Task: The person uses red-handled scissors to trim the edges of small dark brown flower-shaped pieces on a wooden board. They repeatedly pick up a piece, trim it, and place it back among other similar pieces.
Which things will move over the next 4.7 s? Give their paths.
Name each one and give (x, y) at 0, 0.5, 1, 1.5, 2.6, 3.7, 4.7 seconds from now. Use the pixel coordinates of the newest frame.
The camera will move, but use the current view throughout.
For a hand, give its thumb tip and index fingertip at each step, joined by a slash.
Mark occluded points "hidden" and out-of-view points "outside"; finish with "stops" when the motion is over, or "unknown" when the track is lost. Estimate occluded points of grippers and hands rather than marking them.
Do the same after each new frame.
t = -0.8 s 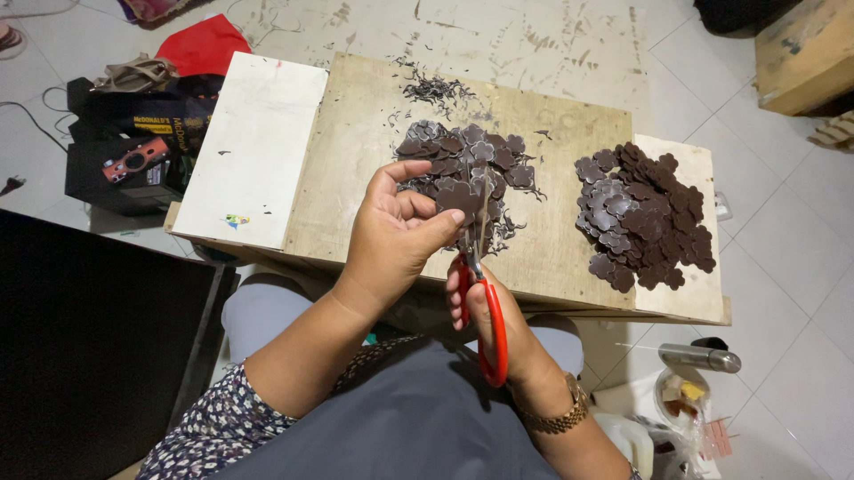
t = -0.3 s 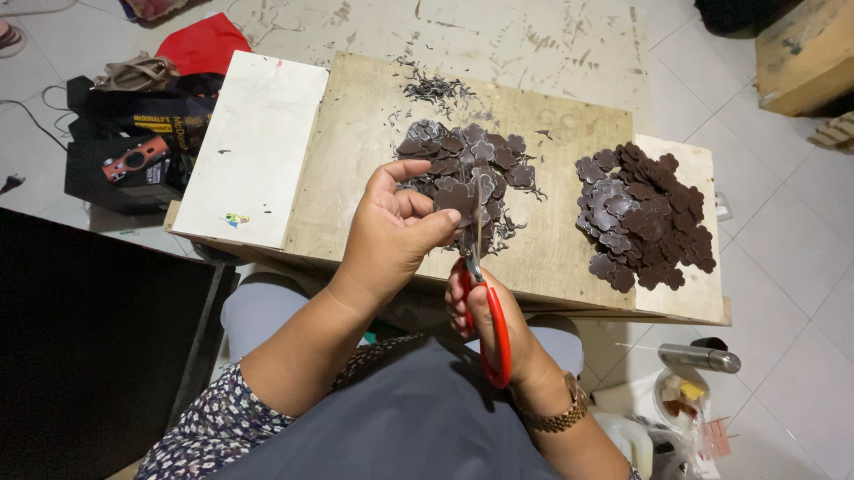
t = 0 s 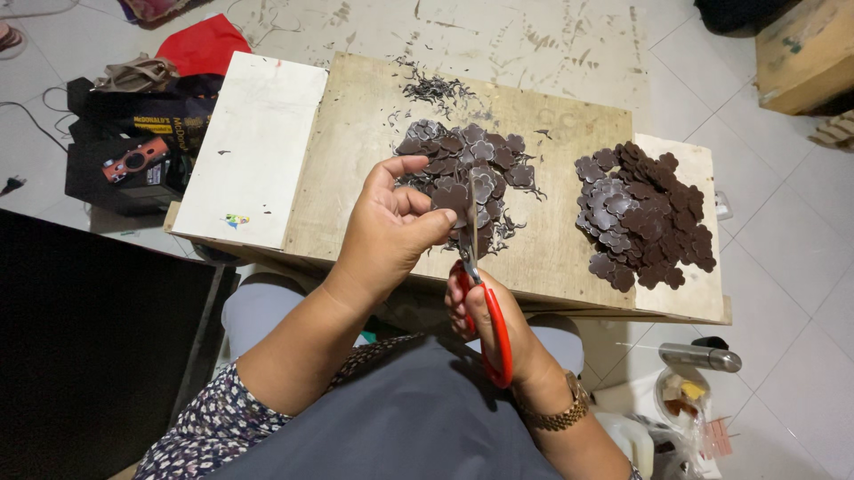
dark brown flower-shaped piece: (451, 200) (454, 205) (451, 207) (455, 215) (462, 228) (465, 229) (450, 226)
left hand: (450, 215)/(425, 162) (451, 221)/(435, 167) (449, 220)/(434, 167) (457, 227)/(444, 176) (462, 231)/(452, 232) (465, 230)/(456, 235) (447, 222)/(441, 228)
right hand: (477, 290)/(455, 302) (476, 289)/(450, 299) (475, 289)/(453, 304) (476, 296)/(447, 301) (489, 302)/(441, 270) (490, 288)/(459, 304) (479, 289)/(464, 313)

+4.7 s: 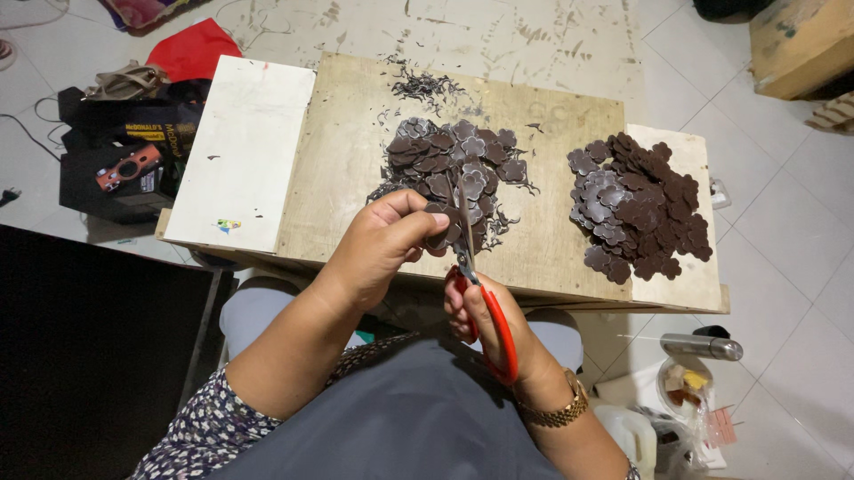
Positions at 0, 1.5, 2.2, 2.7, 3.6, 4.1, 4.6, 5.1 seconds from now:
dark brown flower-shaped piece: (442, 223) (428, 202) (424, 200) (428, 205) (427, 209) (427, 212) (426, 210) (431, 215)
left hand: (439, 218)/(433, 225) (431, 210)/(431, 202) (430, 210)/(426, 176) (435, 215)/(425, 177) (435, 218)/(425, 178) (432, 226)/(423, 177) (431, 222)/(419, 176) (436, 225)/(426, 188)
right hand: (472, 285)/(458, 310) (443, 296)/(440, 296) (463, 295)/(436, 288) (467, 300)/(440, 298) (474, 300)/(449, 316) (467, 302)/(441, 309) (468, 296)/(447, 316) (467, 305)/(436, 308)

